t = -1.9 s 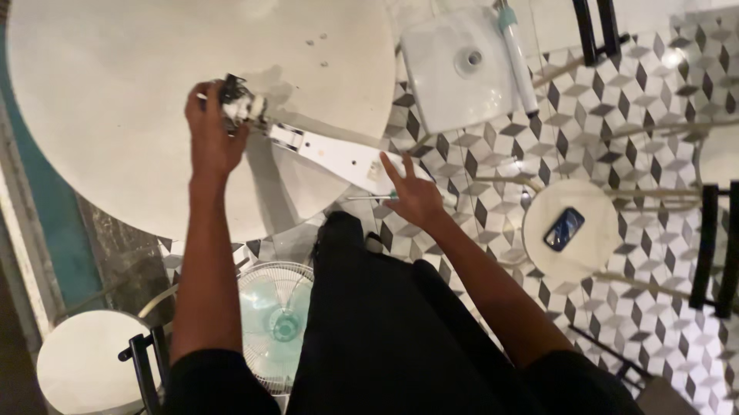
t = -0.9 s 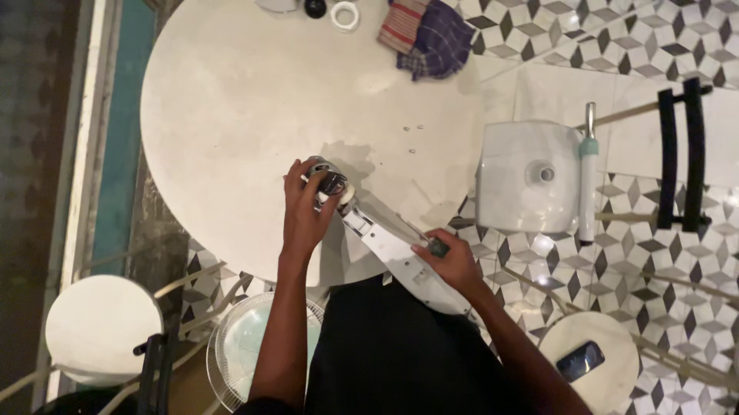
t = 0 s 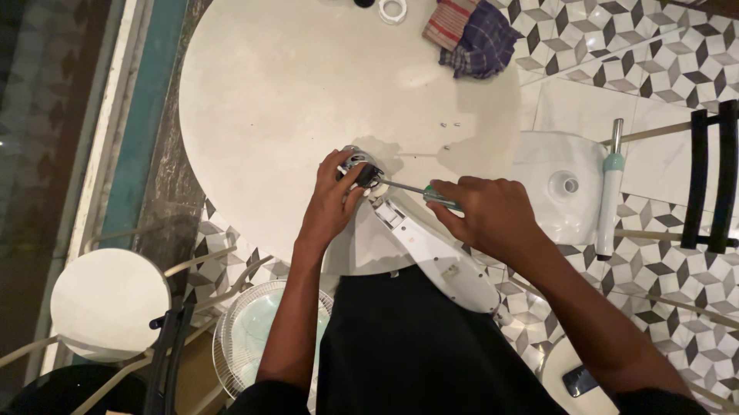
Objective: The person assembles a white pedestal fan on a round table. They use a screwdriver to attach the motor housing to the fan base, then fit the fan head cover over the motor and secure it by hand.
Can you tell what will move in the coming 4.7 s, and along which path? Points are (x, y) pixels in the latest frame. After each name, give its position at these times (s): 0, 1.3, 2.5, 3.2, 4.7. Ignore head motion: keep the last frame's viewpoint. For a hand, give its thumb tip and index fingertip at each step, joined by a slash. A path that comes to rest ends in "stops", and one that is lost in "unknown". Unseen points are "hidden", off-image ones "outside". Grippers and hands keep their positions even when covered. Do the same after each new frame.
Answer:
green-handled screwdriver: (430, 194) (388, 201) (389, 209) (454, 188) (481, 95)
left hand: (363, 191)/(364, 164) (370, 191)/(367, 163) (372, 189)/(366, 168) (367, 196)/(371, 166) (391, 209)/(369, 161)
right hand: (433, 207)/(436, 189) (415, 214)/(412, 202) (395, 215)/(424, 207) (454, 194)/(470, 198) (405, 227)/(396, 211)

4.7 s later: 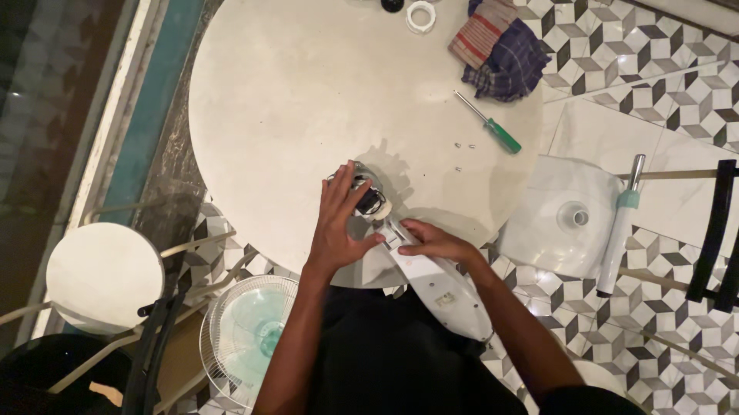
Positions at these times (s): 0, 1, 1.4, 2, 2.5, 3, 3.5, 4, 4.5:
fan motor with white neck: (395, 239) (412, 236) (422, 189) (453, 92) (469, 98) (443, 84) (447, 109) (456, 112) (469, 20)
left hand: (387, 235)/(368, 182) (328, 199)/(347, 200) (380, 199)/(351, 100) (515, 87)/outside (540, 148)/outside outside outside/(387, 17) outside unknown
right hand: (401, 249)/(395, 229) (413, 255)/(434, 222) (405, 194)/(443, 159) (391, 104)/(460, 51) (399, 116)/(427, 66) (394, 116)/(418, 68) (403, 128)/(429, 86) (407, 130)/(426, 95) (420, 61)/(444, 26)

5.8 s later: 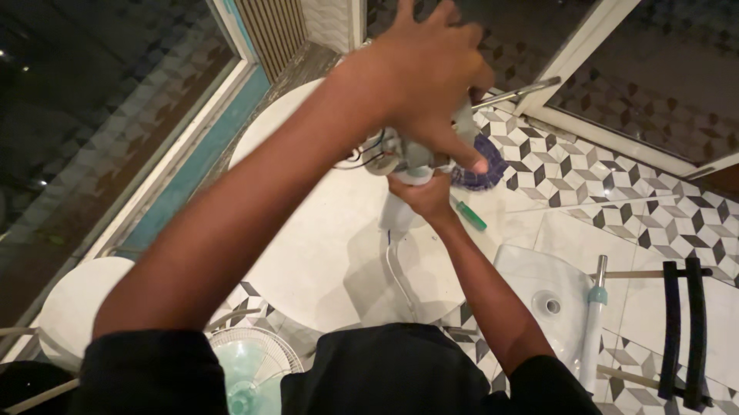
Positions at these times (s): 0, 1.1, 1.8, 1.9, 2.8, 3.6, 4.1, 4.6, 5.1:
fan motor with white neck: (418, 159) (417, 158) (417, 158) (416, 158) (420, 153) (427, 151) (434, 165) (460, 190) (473, 184)
left hand: (467, 170)/(475, 88) (516, 99)/(462, 132) (515, 102)/(466, 124) (520, 102)/(472, 100) (523, 98)/(473, 87) (553, 113)/(492, 105) (349, 71)/(372, 65) (330, 168)/(343, 176) (366, 92)/(351, 86)
right hand: (388, 176)/(407, 148) (383, 178)/(402, 147) (382, 180)/(394, 148) (381, 179)/(400, 144) (377, 187)/(391, 178) (375, 185)/(390, 174) (380, 192)/(394, 176) (397, 207)/(407, 197) (406, 191)/(428, 187)

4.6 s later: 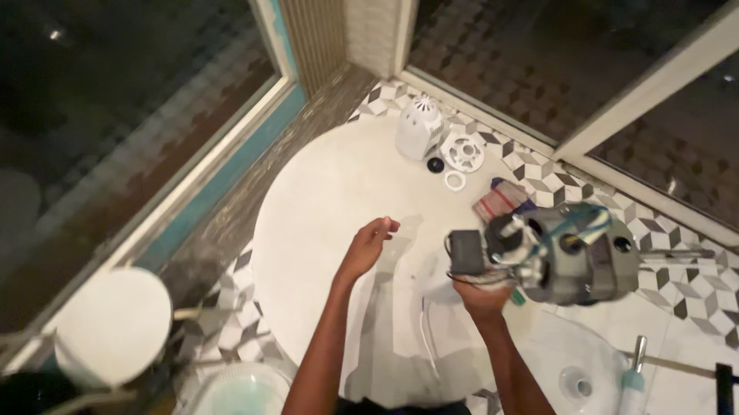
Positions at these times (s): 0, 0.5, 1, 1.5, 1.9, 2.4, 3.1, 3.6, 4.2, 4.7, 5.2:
fan motor with white neck: (525, 265) (540, 261) (527, 302) (539, 273) (517, 260) (508, 234) (483, 260) (479, 258) (472, 260) (447, 276) (446, 273)
white dome-shaped motor cover: (419, 127) (419, 127) (423, 102) (385, 93) (368, 178) (415, 199) (495, 225) (540, 231) (550, 231) (545, 258) (546, 255)
left hand: (388, 219)/(397, 226) (428, 138)/(412, 128) (443, 110)/(413, 88) (334, 100)/(356, 91) (301, 167)/(337, 143) (338, 209)/(358, 157) (410, 223)/(406, 146) (474, 245)/(445, 155) (485, 261)/(453, 164) (466, 289)/(452, 187) (459, 281)/(468, 189)
right hand: (452, 270)/(465, 261) (464, 253)/(488, 253) (450, 268)/(466, 255) (466, 263)/(493, 257) (461, 260)/(495, 248) (453, 246)/(481, 233) (455, 247)/(473, 235) (456, 246)/(484, 232) (446, 248)/(475, 231) (441, 252)/(465, 234) (444, 251)/(465, 235)

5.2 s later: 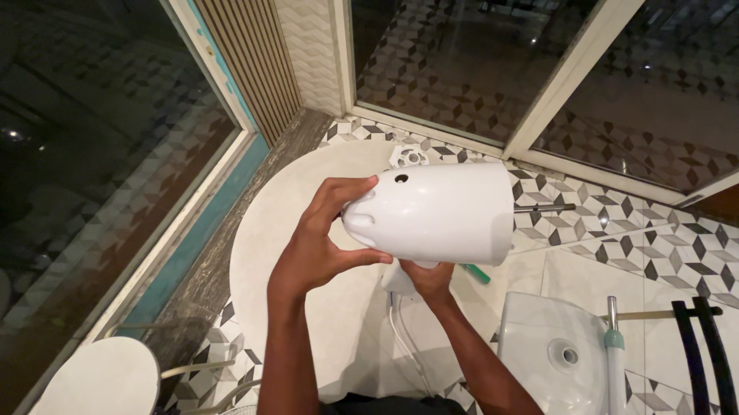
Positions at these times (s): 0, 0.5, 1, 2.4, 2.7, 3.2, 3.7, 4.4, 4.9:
fan motor with white neck: (406, 272) (400, 276) (460, 231) (454, 232) (439, 235) (451, 214) (431, 219) (404, 227) (429, 238)
white dome-shaped motor cover: (430, 213) (447, 206) (421, 196) (424, 178) (413, 181) (400, 178) (364, 203) (353, 199) (375, 199)
round white perforated front plate: (409, 157) (409, 157) (409, 157) (409, 157) (409, 157) (409, 157) (408, 158) (425, 139) (487, 175)
left hand: (390, 264)/(374, 181) (442, 264)/(417, 166) (484, 257)/(472, 164) (472, 224)/(465, 149) (459, 227)/(456, 154) (436, 243)/(444, 163) (414, 233)/(414, 218) (396, 231)/(386, 189) (411, 241)/(413, 173)
right hand: (400, 252)/(415, 232) (393, 255)/(400, 244) (399, 249)/(417, 223) (415, 247)/(398, 234) (411, 242)/(400, 230) (422, 178)/(427, 173) (403, 168)/(420, 151) (436, 151)/(440, 134) (505, 168)/(486, 156)

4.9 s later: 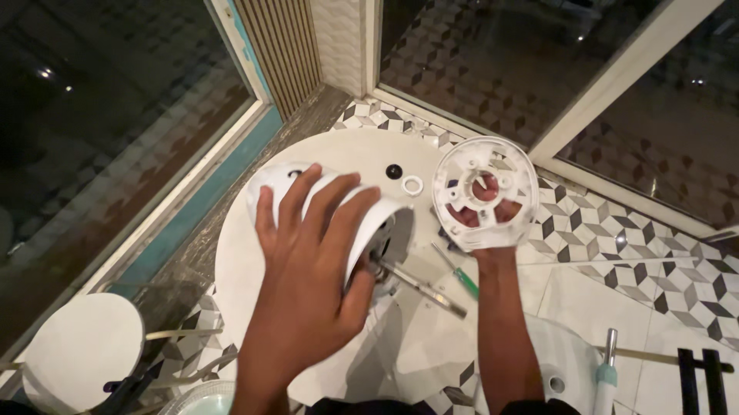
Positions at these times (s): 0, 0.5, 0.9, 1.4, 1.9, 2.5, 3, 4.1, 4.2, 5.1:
fan motor with white neck: (381, 271) (381, 318) (381, 319) (383, 327) (387, 327) (387, 326) (395, 331) (404, 329) stops
white dome-shaped motor cover: (326, 217) (333, 219) (350, 214) (358, 221) (367, 219) (367, 217) (375, 219) (393, 203) (396, 205) (397, 211)
round white perforated front plate: (485, 191) (529, 327) outside outside (469, 397) (485, 390) (509, 404) outside outside outside
left hand: (362, 270)/(373, 193) (384, 249)/(388, 178) (399, 236)/(406, 167) (432, 215)/(418, 167) (437, 219)/(420, 167) (452, 246)/(426, 168) (462, 266)/(414, 177) (410, 253)/(409, 203) (412, 257)/(388, 205) (405, 271)/(381, 219)
right hand: (507, 186)/(488, 169) (518, 276)/(551, 233) (468, 292)/(507, 256) (442, 277)/(472, 236) (438, 271)/(461, 219) (393, 295)/(473, 201) (383, 303)/(473, 199) (498, 260)/(440, 167) (491, 259)/(440, 161) (494, 261)/(447, 180)

